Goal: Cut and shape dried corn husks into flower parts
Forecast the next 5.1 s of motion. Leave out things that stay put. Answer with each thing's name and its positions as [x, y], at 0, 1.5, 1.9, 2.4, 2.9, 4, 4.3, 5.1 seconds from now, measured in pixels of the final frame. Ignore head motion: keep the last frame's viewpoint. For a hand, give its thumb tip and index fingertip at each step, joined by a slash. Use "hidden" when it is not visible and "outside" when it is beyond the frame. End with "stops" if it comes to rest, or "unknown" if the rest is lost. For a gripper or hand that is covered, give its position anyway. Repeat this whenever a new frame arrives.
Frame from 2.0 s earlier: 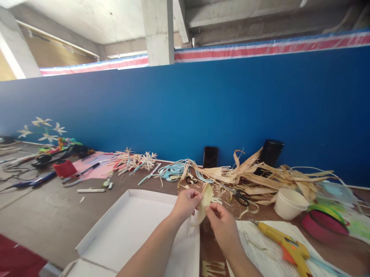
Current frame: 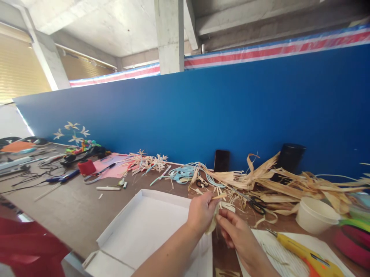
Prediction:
wide pale corn husk piece: [215, 213] [218, 212] [219, 213] [228, 213] [191, 186] [191, 190] stops
narrow corn husk strip: hidden hidden hidden hidden [239, 207] [236, 214] [234, 213] [233, 213]
left hand: [218, 199]/[216, 204] [221, 202]/[215, 207] [223, 203]/[216, 208] [224, 210]/[225, 211] [188, 180]/[189, 183] [234, 221]/[229, 222] [232, 220]/[227, 222] [231, 217]/[226, 220]
right hand: [217, 214]/[216, 215] [223, 211]/[220, 214] [224, 211]/[221, 216] [228, 211]/[225, 216] [243, 203]/[240, 203] [244, 204]/[244, 208] [243, 204]/[240, 204] [239, 204]/[238, 207]

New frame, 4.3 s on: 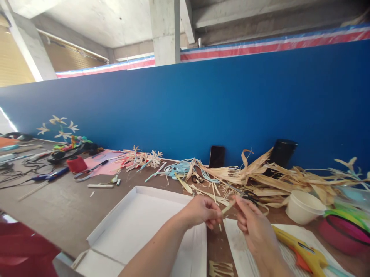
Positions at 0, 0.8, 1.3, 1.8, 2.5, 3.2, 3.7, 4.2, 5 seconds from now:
narrow corn husk strip: [228, 207] [227, 207] [229, 209] [228, 208] [243, 199] [238, 200] [236, 200] [220, 203] [224, 207]
left hand: [226, 214]/[221, 217] [225, 211]/[220, 214] [228, 216]/[223, 215] [226, 216]/[222, 217] [194, 184]/[196, 186] [192, 184]/[193, 185] [195, 185]/[196, 188] [224, 208]/[221, 203] [225, 211]/[221, 213]
right hand: [237, 198]/[234, 198] [233, 198]/[232, 202] [233, 199]/[229, 202] [232, 199]/[231, 205] [248, 197]/[249, 195] [244, 197]/[243, 197] [240, 198]/[241, 196] [223, 202]/[220, 205] [227, 201]/[226, 201]

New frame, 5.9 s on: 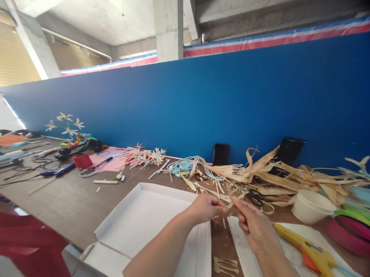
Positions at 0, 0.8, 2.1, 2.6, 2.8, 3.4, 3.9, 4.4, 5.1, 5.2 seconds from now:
narrow corn husk strip: [230, 205] [228, 204] [226, 203] [227, 205] [228, 206] [227, 207] [224, 205] [222, 203] [225, 203] [226, 204]
right hand: [234, 198]/[232, 199] [229, 201]/[227, 199] [228, 201]/[227, 199] [230, 201]/[230, 200] [231, 200]/[232, 201] [232, 201]/[232, 201] [227, 202]/[225, 204] [226, 203]/[224, 205] [228, 201]/[228, 205] [229, 200]/[231, 205]

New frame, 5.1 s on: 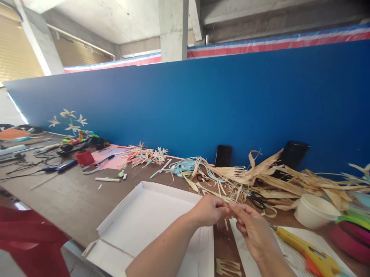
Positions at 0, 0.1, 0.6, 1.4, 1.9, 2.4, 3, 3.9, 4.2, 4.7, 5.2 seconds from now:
narrow corn husk strip: [228, 205] [230, 206] [233, 210] [236, 209] [228, 202] [229, 202] [228, 204] [228, 203] [227, 202] [229, 204] [226, 202]
left hand: [230, 211]/[229, 217] [230, 212]/[230, 218] [231, 215]/[231, 218] [231, 211]/[231, 217] [226, 203]/[227, 208] [224, 202]/[225, 205] [224, 205]/[226, 206] [228, 200]/[226, 206] [228, 202]/[225, 206] [231, 205]/[228, 206] [225, 201]/[224, 205]
right hand: [231, 203]/[232, 207] [233, 202]/[235, 207] [238, 201]/[238, 206] [244, 202]/[247, 210] [235, 200]/[231, 194] [235, 201]/[234, 204] [230, 209]/[228, 208] [230, 206]/[228, 201] [230, 207]/[227, 205] [230, 206]/[229, 210] [228, 205]/[225, 207]

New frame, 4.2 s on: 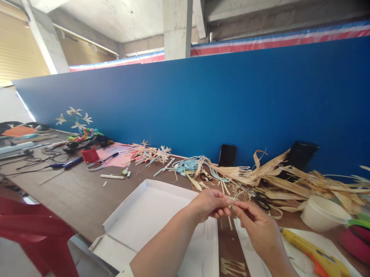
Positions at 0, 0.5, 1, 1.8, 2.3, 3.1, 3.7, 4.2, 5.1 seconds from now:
left hand: [233, 202]/[230, 205] [236, 205]/[234, 206] [231, 200]/[229, 204] [234, 202]/[235, 206] [231, 200]/[233, 201] [231, 198]/[230, 202] [232, 198]/[230, 202] [230, 195]/[227, 200] [241, 206]/[237, 202]
right hand: [235, 207]/[232, 205] [236, 206]/[235, 210] [234, 205]/[230, 207] [236, 203]/[235, 204] [240, 202]/[238, 203] [238, 204]/[237, 207] [235, 204]/[234, 206] [239, 203]/[237, 190] [242, 201]/[242, 202]

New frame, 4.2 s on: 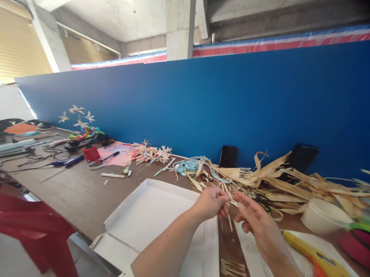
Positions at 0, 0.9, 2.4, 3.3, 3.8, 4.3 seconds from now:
narrow corn husk strip: [232, 200] [237, 204] [238, 203] [239, 203] [241, 202] [240, 199]
left hand: [232, 196]/[228, 201] [242, 207]/[238, 203] [239, 205]/[237, 205] [232, 202]/[232, 208] [233, 204]/[233, 209] [232, 199]/[232, 204]
right hand: [240, 204]/[238, 191] [243, 203]/[243, 203] [242, 203]/[242, 204] [245, 202]/[247, 205] [248, 202]/[251, 205] [258, 198]/[252, 196]

